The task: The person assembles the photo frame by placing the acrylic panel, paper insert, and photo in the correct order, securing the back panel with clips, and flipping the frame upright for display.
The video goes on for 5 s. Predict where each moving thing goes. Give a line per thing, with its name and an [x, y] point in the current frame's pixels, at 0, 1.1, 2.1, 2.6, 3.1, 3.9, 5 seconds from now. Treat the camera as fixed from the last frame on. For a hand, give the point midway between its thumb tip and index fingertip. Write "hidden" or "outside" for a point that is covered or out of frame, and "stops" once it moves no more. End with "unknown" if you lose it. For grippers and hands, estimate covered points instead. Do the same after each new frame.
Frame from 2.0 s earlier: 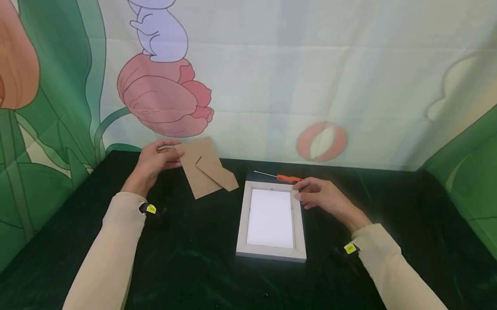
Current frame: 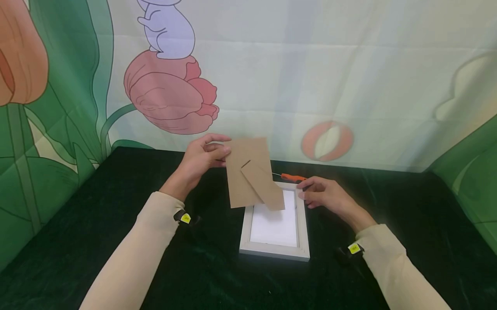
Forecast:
brown cardboard back panel with stand: [250, 172] [267, 195] [271, 202] [274, 206] [273, 208] stops
left hand: [231, 145] [252, 163] [257, 169] [260, 173] [259, 175] [263, 177] [262, 182]

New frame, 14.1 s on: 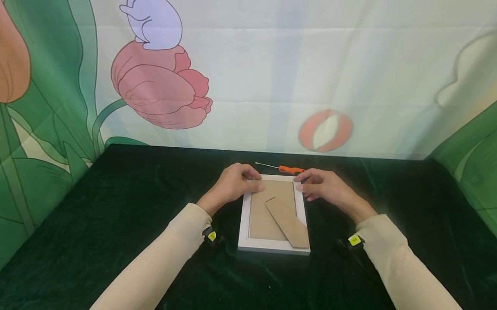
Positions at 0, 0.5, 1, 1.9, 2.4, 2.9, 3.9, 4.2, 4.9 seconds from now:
left hand: [261, 181] [261, 182] [260, 180] [253, 179] stops
right hand: [293, 182] [293, 182] [293, 182] [293, 182] [293, 182] [293, 182] [298, 158] [291, 160] [282, 168]

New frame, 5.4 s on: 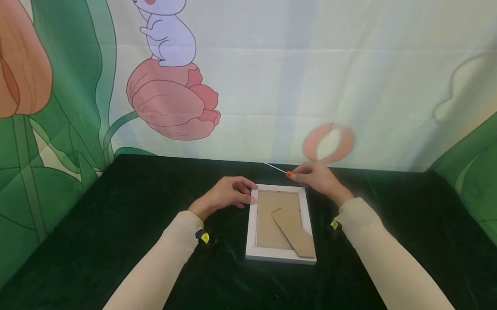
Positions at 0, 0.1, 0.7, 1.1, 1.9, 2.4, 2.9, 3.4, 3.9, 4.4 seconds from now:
orange-handled screwdriver: [288, 173] [291, 172] [309, 179] [318, 186] [325, 203] [331, 209] stops
right hand: [288, 175] [291, 174] [307, 180] [315, 187] [323, 199] [328, 204] stops

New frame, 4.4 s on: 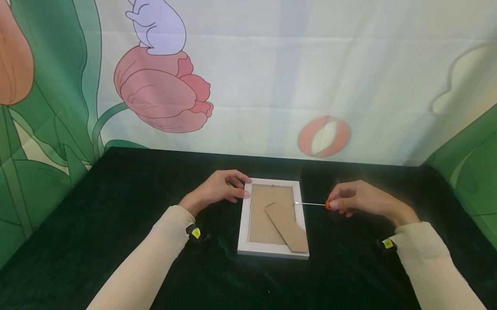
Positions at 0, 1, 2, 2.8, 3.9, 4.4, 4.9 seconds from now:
orange-handled screwdriver: [328, 205] [327, 206] [326, 206] [327, 204] [326, 200] [325, 197] [323, 196]

